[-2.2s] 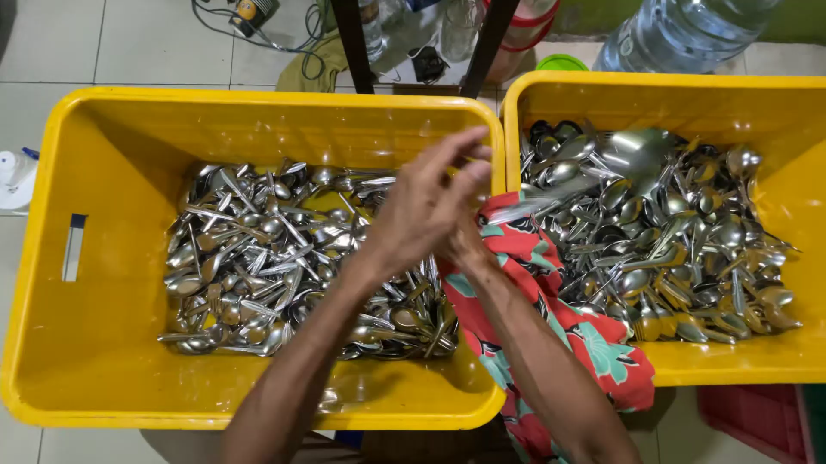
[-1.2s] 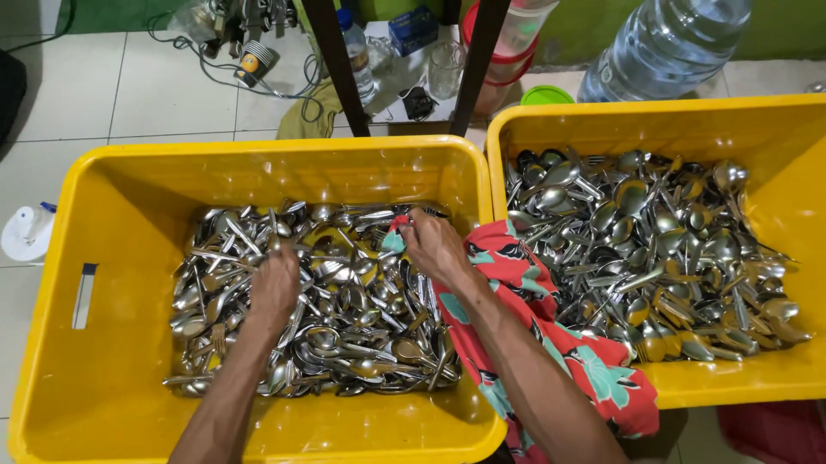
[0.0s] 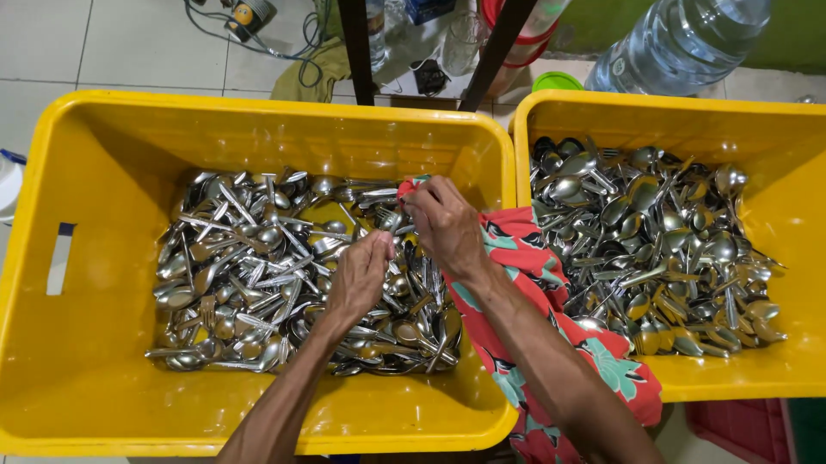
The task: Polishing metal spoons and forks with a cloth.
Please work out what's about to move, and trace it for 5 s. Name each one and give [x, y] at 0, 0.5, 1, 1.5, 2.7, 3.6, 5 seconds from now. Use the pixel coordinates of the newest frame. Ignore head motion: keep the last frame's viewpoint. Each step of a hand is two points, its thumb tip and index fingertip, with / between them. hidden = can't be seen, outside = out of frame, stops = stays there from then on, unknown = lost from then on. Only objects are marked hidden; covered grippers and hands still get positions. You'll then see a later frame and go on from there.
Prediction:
metal spoon: [400, 231] [401, 224] [403, 224] [397, 208] [415, 192] [434, 199] [424, 332]
left hand: [378, 240]/[390, 260] [383, 238]/[395, 262] [379, 242]/[388, 267] [376, 238]/[387, 250] [398, 234]/[411, 242] [419, 239]/[429, 227] [396, 239]/[406, 248]
right hand: [409, 204]/[408, 204] [421, 192]/[418, 194] [428, 194]/[430, 193] [456, 172]/[453, 163] [435, 207]/[427, 206] [428, 196]/[426, 202] [420, 383]/[422, 375]

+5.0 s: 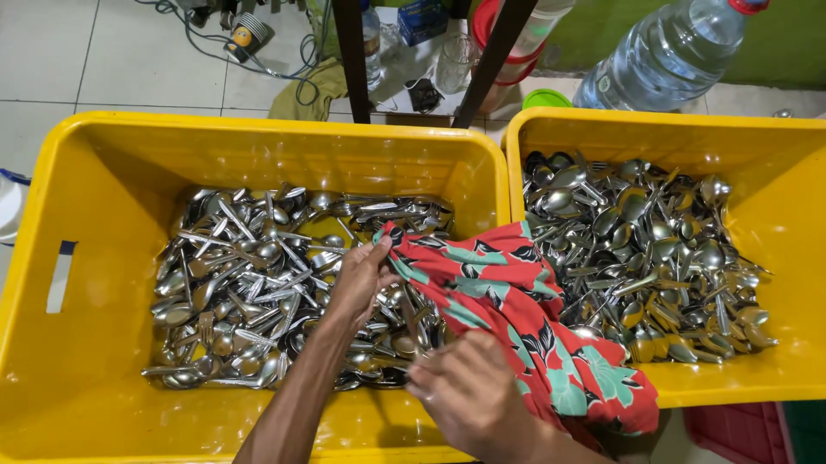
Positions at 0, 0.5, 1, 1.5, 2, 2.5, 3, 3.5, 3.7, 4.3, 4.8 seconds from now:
metal spoon: [416, 333] [434, 263] [438, 234] [457, 249] [466, 250] [457, 230] [452, 233] [456, 232] [455, 232] [474, 235] [471, 239]
left hand: [387, 243]/[397, 253] [386, 254]/[407, 236] [432, 263]/[439, 264] [392, 268]/[411, 252] [445, 288]/[453, 280] [442, 269]/[452, 282] [435, 277]/[439, 294] [440, 271]/[444, 290] [437, 273]/[445, 289] [452, 272]/[461, 287] [455, 269]/[451, 295]
right hand: [413, 383]/[414, 374] [431, 210]/[435, 228] [425, 223]/[430, 243] [468, 192]/[462, 213] [462, 198]/[462, 217] [441, 219]/[445, 243] [439, 224]/[439, 246] [447, 220]/[445, 246] [445, 220]/[443, 243] [488, 192]/[476, 215] [476, 195]/[465, 220]

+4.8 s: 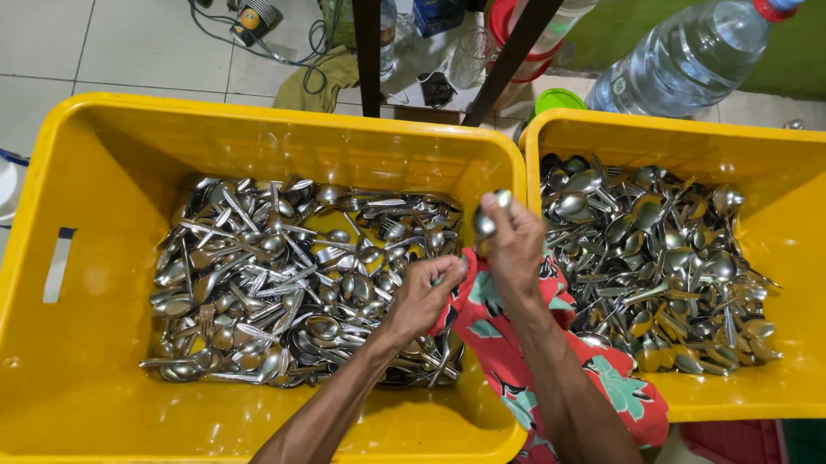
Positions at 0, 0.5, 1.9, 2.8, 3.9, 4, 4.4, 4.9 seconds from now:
metal spoon: [483, 238] [496, 236] [302, 210] [410, 290] [404, 254] [416, 241] [377, 246] [471, 241]
left hand: [465, 268]/[460, 295] [469, 290]/[468, 315] [322, 220]/[327, 194] [414, 230]/[426, 213] [408, 254]/[427, 241] [414, 260]/[434, 239] [378, 232]/[401, 241] [488, 217]/[500, 192]
right hand: [489, 194]/[477, 219] [514, 185]/[502, 205] [405, 299]/[407, 296] [421, 230]/[425, 231] [414, 238]/[411, 228] [434, 210]/[432, 207] [438, 212]/[435, 215] [430, 225]/[414, 215]

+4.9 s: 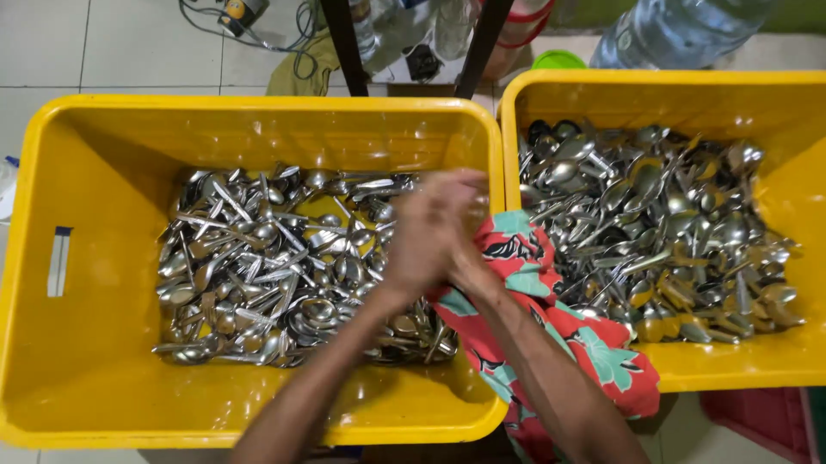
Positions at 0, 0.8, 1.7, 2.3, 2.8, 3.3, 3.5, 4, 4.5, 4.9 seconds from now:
metal spoon: [468, 224] [687, 200] stops
metal spoon: hidden hidden [374, 229] [382, 225] [369, 218] [382, 227] [363, 220] [395, 240] [363, 227] [359, 227]
left hand: [474, 198]/[485, 171] [300, 200]/[294, 198] [343, 184]/[347, 190] [359, 192]/[361, 197] [341, 190]/[343, 195] [362, 195]/[365, 199] [331, 188]/[337, 194] [352, 190]/[361, 195] [322, 184]/[329, 191] [318, 188]/[325, 193]
right hand: [425, 210]/[410, 201] [415, 202]/[424, 207] [404, 222]/[403, 216] [388, 238]/[400, 254] [406, 216]/[400, 243] [394, 242]/[396, 256] [394, 243]/[400, 264] [408, 236]/[389, 255] [397, 253]/[393, 269] [398, 247]/[399, 272]

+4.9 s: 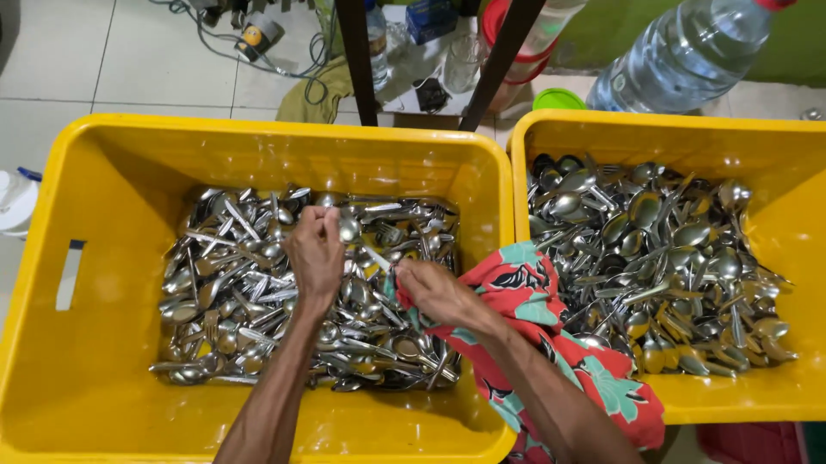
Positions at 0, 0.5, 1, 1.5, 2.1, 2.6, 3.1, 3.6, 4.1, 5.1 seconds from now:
metal spoon: [369, 253] [372, 251] [372, 250] [376, 249] [372, 220] [381, 214] [411, 243] [412, 230] [406, 225] [414, 245]
left hand: [331, 213]/[337, 218] [334, 210]/[343, 218] [333, 209]/[340, 214] [346, 211]/[354, 218] [389, 234]/[407, 228] [371, 233]/[391, 231] [397, 250]/[413, 270] [398, 253]/[416, 259] [396, 252]/[410, 260] [403, 260]/[417, 270]
right hand: [407, 273]/[407, 298] [407, 276]/[411, 296] [405, 273]/[408, 297] [410, 273]/[416, 296] [406, 257]/[412, 276] [425, 234]/[421, 212] [415, 220]/[418, 230] [455, 199]/[452, 187] [425, 221]/[413, 209] [420, 223]/[415, 223]

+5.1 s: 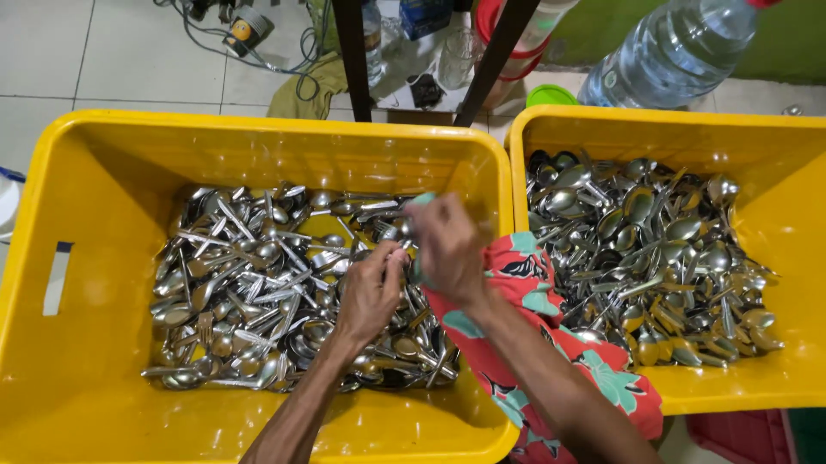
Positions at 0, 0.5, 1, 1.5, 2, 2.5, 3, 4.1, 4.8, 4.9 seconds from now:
metal spoon: [407, 238] [398, 229] [404, 233] [406, 232] [403, 232] [395, 242] [404, 241] [400, 218] [392, 235] [400, 236]
left hand: [395, 254]/[409, 264] [383, 248]/[400, 260] [387, 248]/[400, 261] [388, 250]/[402, 264] [390, 252]/[403, 264] [391, 256]/[400, 267] [389, 258]/[393, 261] [390, 244]/[401, 251] [383, 254]/[390, 254] [390, 251]/[397, 253]
right hand: [413, 216]/[407, 216] [423, 204]/[412, 200] [434, 204]/[420, 197] [434, 205]/[423, 194] [424, 211]/[414, 199] [399, 232]/[392, 236] [409, 211]/[411, 221] [443, 195]/[430, 187] [398, 228]/[393, 229] [403, 216]/[401, 216]

